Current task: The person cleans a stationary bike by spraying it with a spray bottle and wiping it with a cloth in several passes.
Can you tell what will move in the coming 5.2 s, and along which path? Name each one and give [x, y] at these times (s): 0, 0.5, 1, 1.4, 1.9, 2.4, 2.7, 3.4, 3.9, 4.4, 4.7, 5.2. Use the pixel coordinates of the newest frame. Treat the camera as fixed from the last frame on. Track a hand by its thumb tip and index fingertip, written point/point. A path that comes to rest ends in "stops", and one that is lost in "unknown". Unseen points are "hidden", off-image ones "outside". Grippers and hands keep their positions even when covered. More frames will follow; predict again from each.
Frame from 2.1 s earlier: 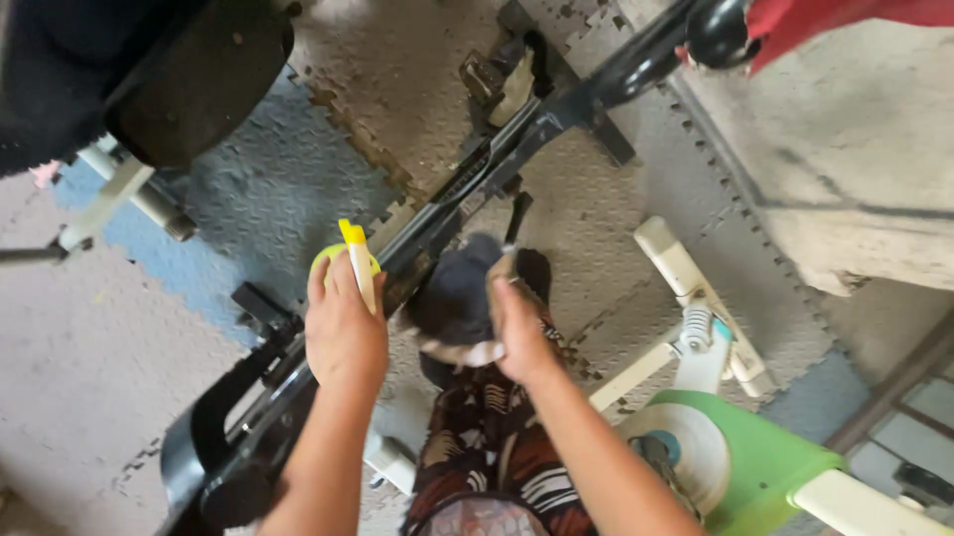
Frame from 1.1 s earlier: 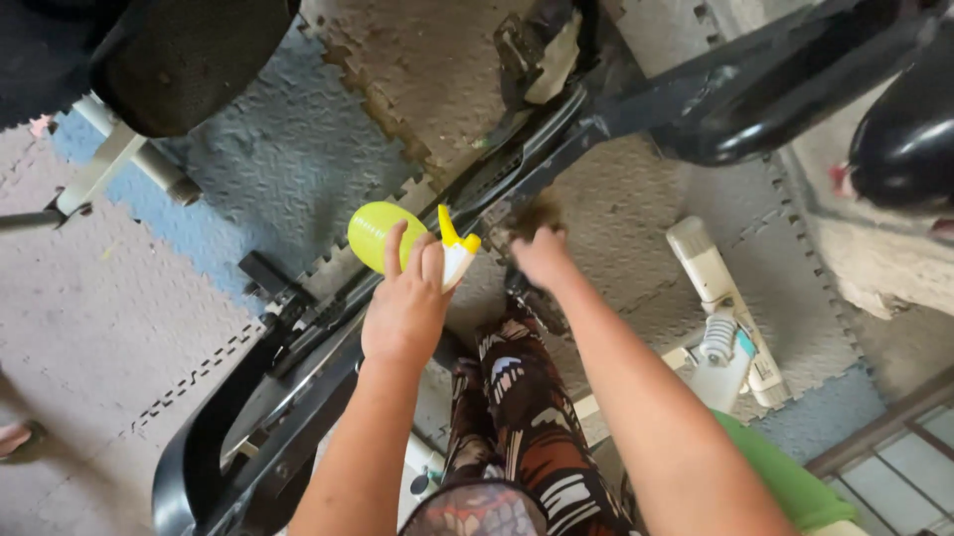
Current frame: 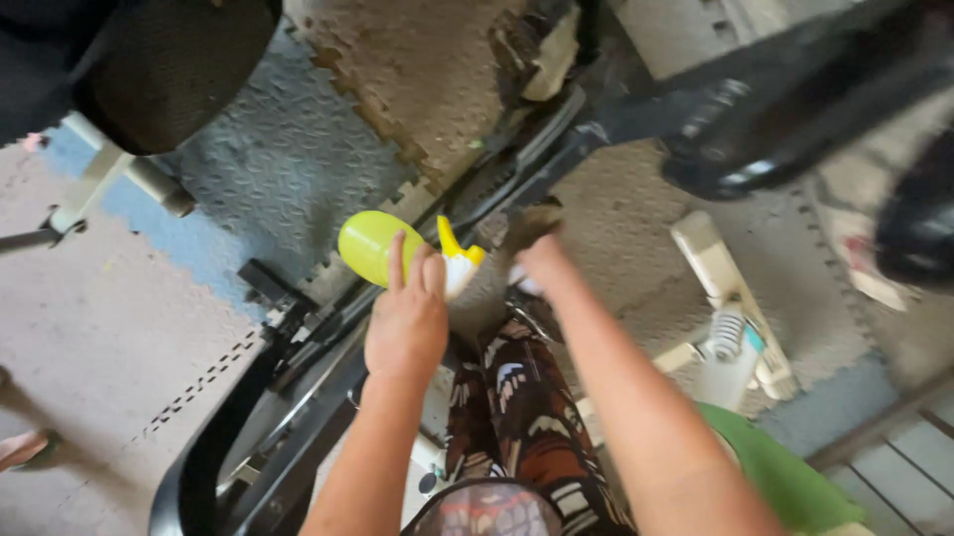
yellow spray bottle: [400, 252] [399, 269] [403, 268] [415, 329] outside outside outside outside outside outside outside outside
beige cloth with dark inside: [529, 234] [508, 339] [529, 329] [570, 394] outside outside outside outside outside outside outside outside
left hand: [430, 297]/[432, 266] [429, 314]/[428, 279] [428, 306]/[421, 260] [438, 355]/[428, 337] outside outside outside outside outside outside outside outside
right hand: [523, 244]/[533, 233] [499, 371]/[491, 328] [530, 344]/[520, 303] [579, 406]/[575, 366] outside outside outside outside outside outside outside outside

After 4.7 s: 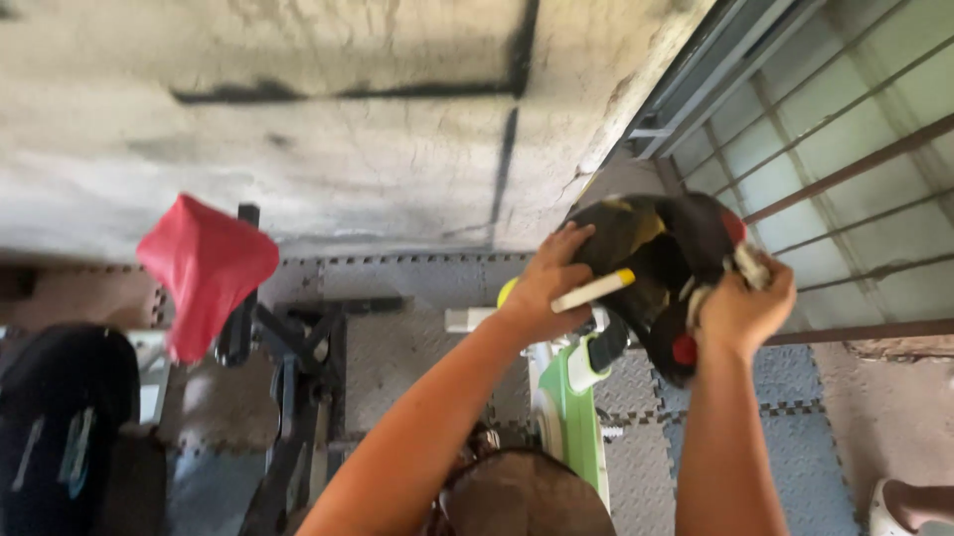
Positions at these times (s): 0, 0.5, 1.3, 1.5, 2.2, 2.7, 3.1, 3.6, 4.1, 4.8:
yellow spray bottle: [563, 298] [565, 298] [563, 306] [568, 306] [580, 299] [581, 299] [567, 323] [534, 321] [527, 292] [536, 279]
beige cloth with dark inside: [741, 274] [603, 216] [736, 333] [759, 365] [638, 237] [629, 206] [625, 238] [617, 212] [613, 258] [699, 234]
red and black seat cover: [707, 275] [676, 242] [703, 385] [700, 377] [653, 379] stops
left hand: [584, 309]/[588, 289] [589, 307]/[590, 289] [587, 311]/[585, 292] [593, 308]/[586, 295] [594, 304]/[592, 294] [592, 300]/[589, 299] [585, 317]/[581, 317] [554, 323]/[554, 314] [538, 289]/[538, 268] [578, 279]/[567, 256]
right hand: [745, 274]/[757, 260] [594, 228]/[592, 189] [729, 335]/[710, 338] [751, 315]/[747, 328] [607, 254]/[608, 215] [594, 213]/[598, 189] [600, 274]/[575, 232] [545, 226]/[565, 218] [589, 305]/[568, 264] [675, 256]/[687, 219]

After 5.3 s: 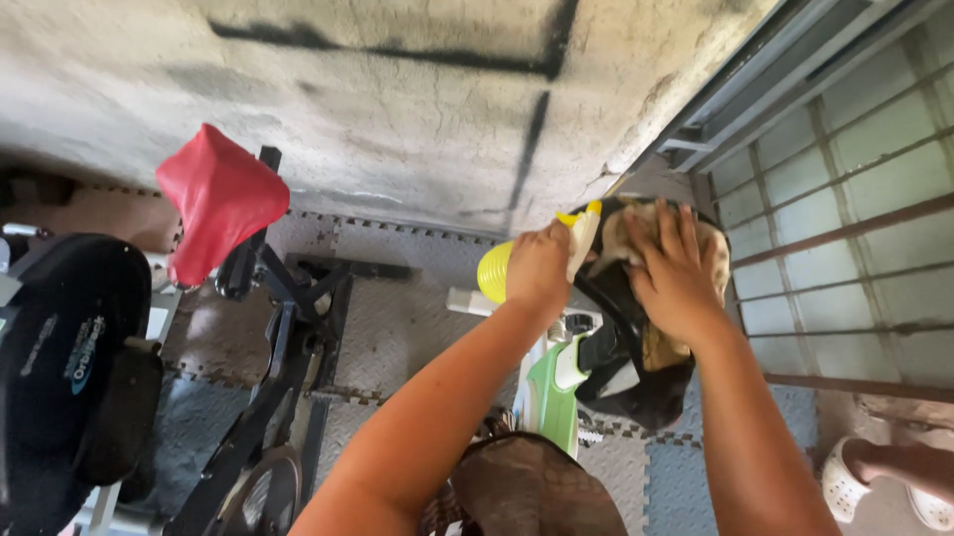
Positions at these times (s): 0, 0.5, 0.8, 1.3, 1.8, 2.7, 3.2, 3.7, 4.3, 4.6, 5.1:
yellow spray bottle: [532, 261] [515, 281] [509, 278] [527, 264] [532, 259] [471, 355] [377, 390] [196, 469] outside outside outside
beige cloth with dark inside: [663, 261] [636, 294] [615, 236] [601, 189] [655, 209] [638, 305] [419, 377] [296, 447] [302, 445] [304, 447] outside
left hand: [579, 256]/[563, 243] [534, 275]/[531, 274] [531, 270]/[527, 269] [565, 247]/[553, 250] [581, 247]/[554, 249] [496, 350]/[490, 345] [397, 382]/[393, 372] [227, 449]/[223, 454] [202, 522]/[182, 516] outside outside
right hand: [631, 278]/[624, 225] [624, 343]/[581, 300] [565, 265]/[546, 225] [557, 197]/[577, 193] [624, 230]/[624, 188] [595, 345]/[585, 308] [429, 358]/[428, 356] [286, 440]/[282, 419] [291, 439]/[286, 427] [296, 438]/[296, 437] outside/[148, 535]

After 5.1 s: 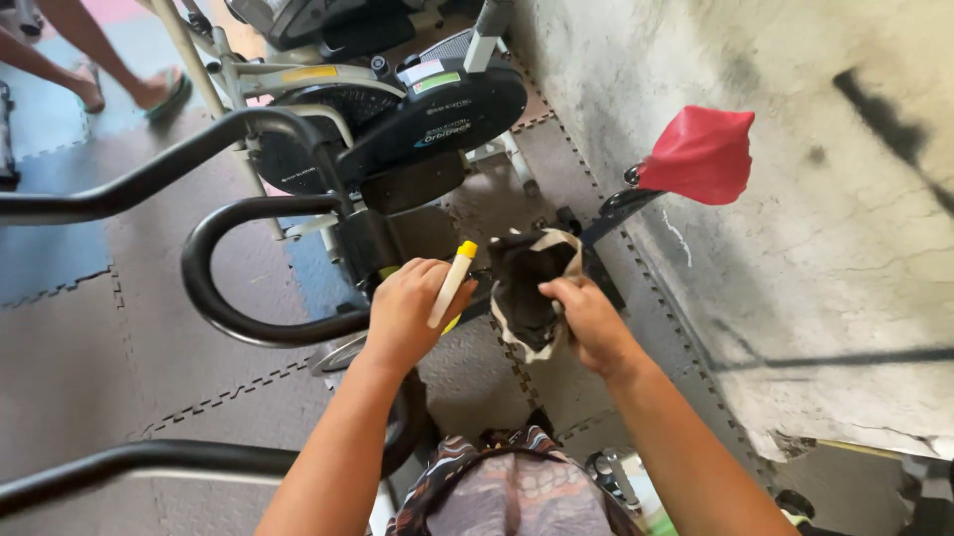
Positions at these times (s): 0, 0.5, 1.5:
yellow spray bottle: [444, 295] [462, 316] [467, 298]
beige cloth with dark inside: [534, 292] [378, 238] [395, 199]
left hand: [473, 286]/[459, 278] [478, 298]/[456, 246] [475, 296]/[462, 287]
right hand: [550, 282]/[542, 280] [351, 265]/[349, 197] [389, 216]/[387, 201]

